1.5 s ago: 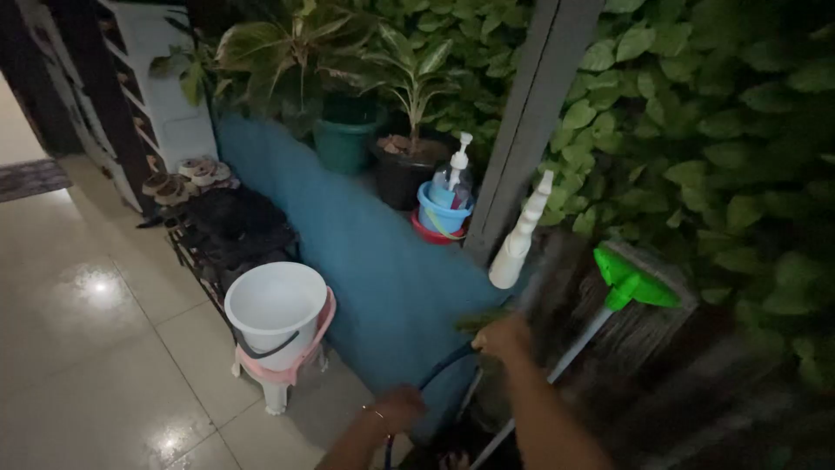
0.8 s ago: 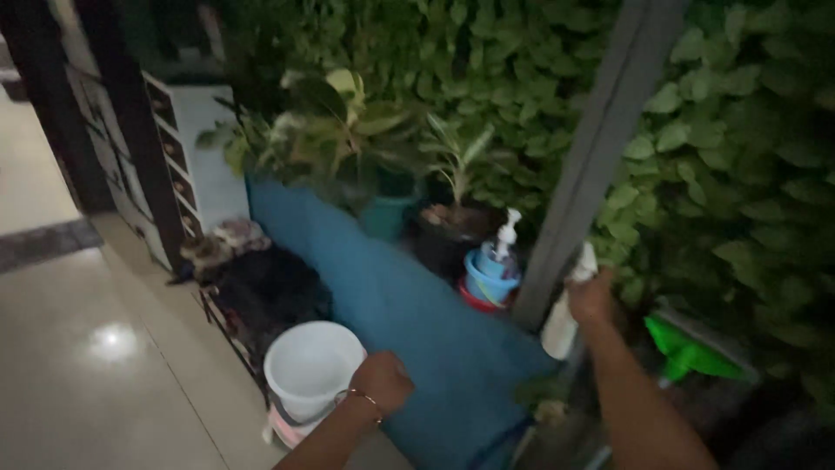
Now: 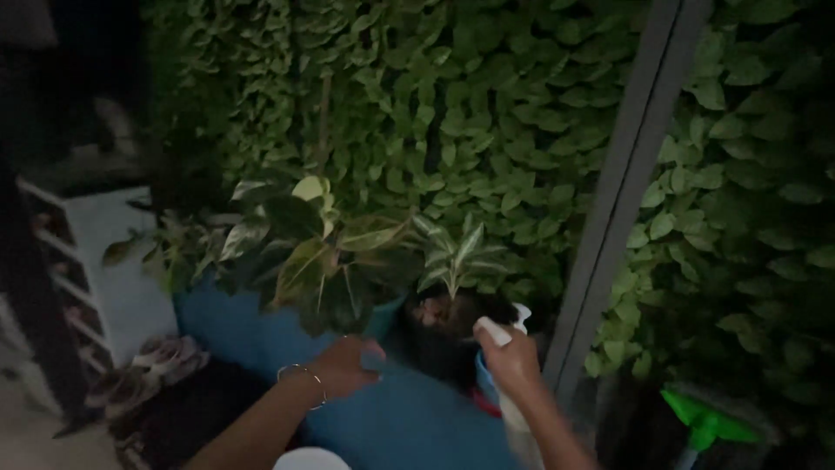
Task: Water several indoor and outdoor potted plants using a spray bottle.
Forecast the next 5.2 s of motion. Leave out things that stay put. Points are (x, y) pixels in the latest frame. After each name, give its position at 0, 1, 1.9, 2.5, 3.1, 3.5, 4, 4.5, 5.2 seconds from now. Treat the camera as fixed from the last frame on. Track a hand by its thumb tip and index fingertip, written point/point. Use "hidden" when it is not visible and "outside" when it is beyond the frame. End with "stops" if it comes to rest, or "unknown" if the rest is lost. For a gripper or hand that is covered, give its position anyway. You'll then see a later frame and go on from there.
white spray bottle: (511, 398) (481, 416) (508, 361) (485, 429) (454, 390) (471, 325) (438, 418) (354, 341) (327, 338)
left hand: (380, 378)/(380, 361) (377, 260)/(399, 243) (394, 270)/(414, 255) (429, 258)/(450, 221) (349, 283)/(376, 265) (346, 287)/(366, 267) (343, 269)/(376, 230) (318, 237)/(337, 202) (270, 207)/(275, 222)
right hand: (487, 324)/(496, 336) (469, 328)/(486, 337) (488, 265)/(513, 280) (458, 338)/(461, 341) (422, 314)/(427, 315) (465, 256)/(481, 260) (443, 324)/(452, 342) (352, 276)/(357, 281) (311, 276)/(319, 282)

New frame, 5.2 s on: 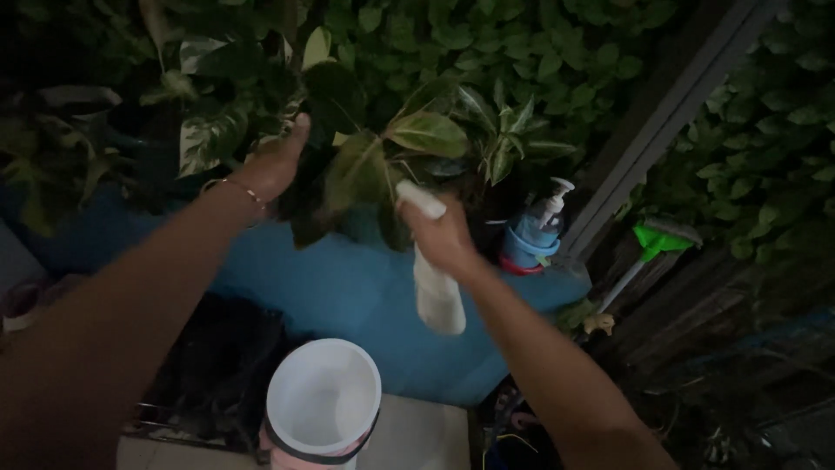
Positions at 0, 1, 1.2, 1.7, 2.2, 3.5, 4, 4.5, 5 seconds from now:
white spray bottle: (436, 272) (289, 239) (241, 266) (203, 224) (167, 186) outside (29, 165) (92, 190) (113, 210)
left hand: (302, 108)/(269, 123) (75, 72)/(101, 89) (87, 86)/(116, 101) (17, 119)/(31, 126) outside outside outside outside (19, 56)/(40, 63)
right hand: (400, 206)/(397, 207) (263, 145)/(277, 172) (209, 174)/(223, 198) (152, 144)/(173, 153) (127, 114)/(146, 121) outside (17, 90)/(37, 89) (99, 124)/(109, 129) (120, 142)/(136, 139)

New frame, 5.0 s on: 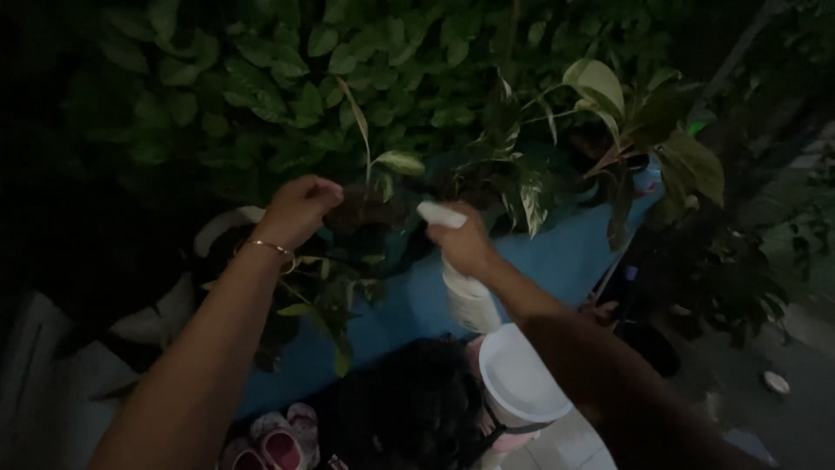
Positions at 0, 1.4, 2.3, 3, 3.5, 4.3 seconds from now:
white spray bottle: (465, 281) (586, 221) (460, 272) (385, 290) (444, 260) (595, 255)
left hand: (340, 195)/(342, 195) (607, 163)/(584, 144) (470, 198)/(452, 199) (381, 216)/(361, 215) (471, 183)/(432, 181) (613, 185)/(598, 207)
right hand: (428, 227)/(426, 220) (638, 153)/(634, 138) (580, 182)/(579, 186) (515, 189)/(512, 192) (553, 188)/(550, 192) (777, 183)/(770, 185)

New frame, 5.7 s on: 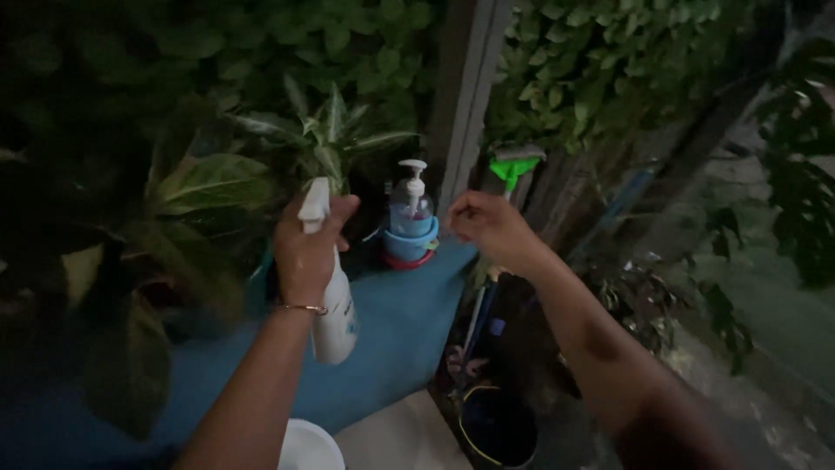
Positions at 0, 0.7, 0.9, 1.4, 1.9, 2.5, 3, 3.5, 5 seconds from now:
white spray bottle: (330, 290) (330, 306) (294, 329) (351, 286) (474, 265) (782, 266) (815, 192) (809, 148) (716, 311)
left hand: (346, 205)/(337, 209) (289, 218)/(280, 229) (256, 227)/(231, 229) (361, 183)/(352, 215) (527, 193)/(505, 199) (726, 315)/(707, 347) unknown
right hand: (452, 218)/(449, 221) (422, 224)/(423, 230) (394, 231)/(395, 236) (415, 193)/(415, 200) (498, 251)/(507, 205) (782, 194)/(773, 210) outside/(826, 137) outside/(818, 97) (725, 264)/(726, 267)

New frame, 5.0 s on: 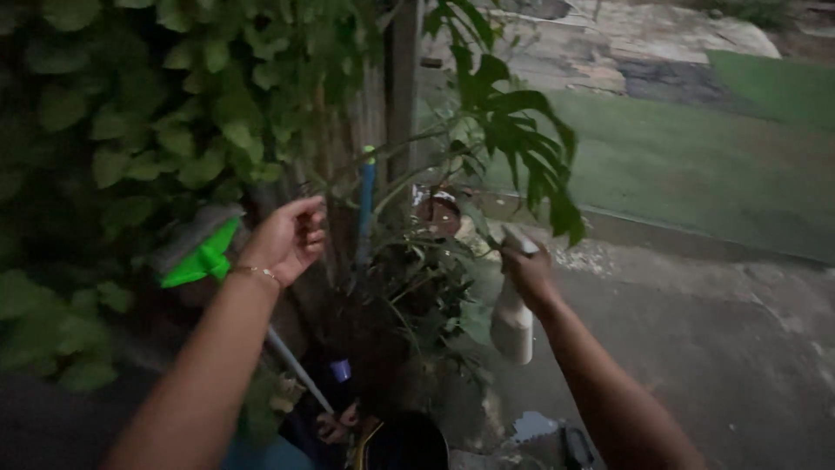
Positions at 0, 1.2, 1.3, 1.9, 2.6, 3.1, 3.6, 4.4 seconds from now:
white spray bottle: (514, 307) (532, 391) (527, 372) (645, 280) (622, 124) (610, 55) (613, 182) (625, 250)
left hand: (315, 201)/(315, 210) (377, 335)/(375, 347) (371, 345)/(369, 357) (434, 272)/(433, 290) (516, 159)/(475, 148) (507, 159)/(469, 151) (525, 140)/(489, 126) (556, 173)/(512, 168)
right hand: (497, 251)/(498, 249) (490, 358)/(483, 349) (491, 343)/(484, 333) (632, 240)/(625, 228) (616, 58)/(608, 49) outside (585, 137)/(583, 138) (589, 220)/(584, 219)

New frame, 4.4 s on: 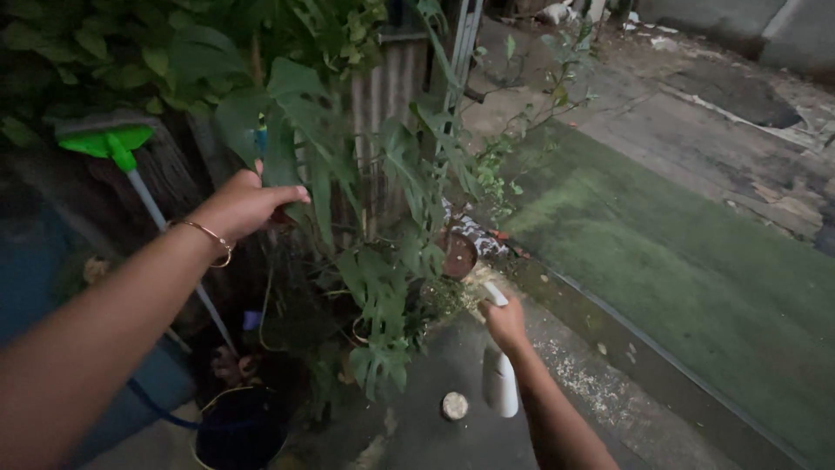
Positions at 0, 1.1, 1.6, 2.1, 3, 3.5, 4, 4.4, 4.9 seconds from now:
white spray bottle: (500, 362) (466, 410) (493, 298) (530, 115) (611, 202) (602, 216) (561, 185) (494, 208) (503, 195)
left hand: (304, 194)/(291, 176) (256, 293)/(253, 290) (364, 292)/(359, 292) (442, 204)/(433, 208) (521, 181)/(513, 185) (538, 228)/(529, 234) (568, 191)/(547, 164) (502, 162)/(489, 172) (512, 140)/(496, 154)
right hand: (477, 306)/(478, 303) (434, 352)/(437, 346) (481, 239)/(477, 237) (532, 53)/(527, 53) (592, 167)/(592, 161) (576, 185)/(574, 185) (558, 176)/(559, 164) (581, 162)/(580, 154) (596, 160)/(596, 152)

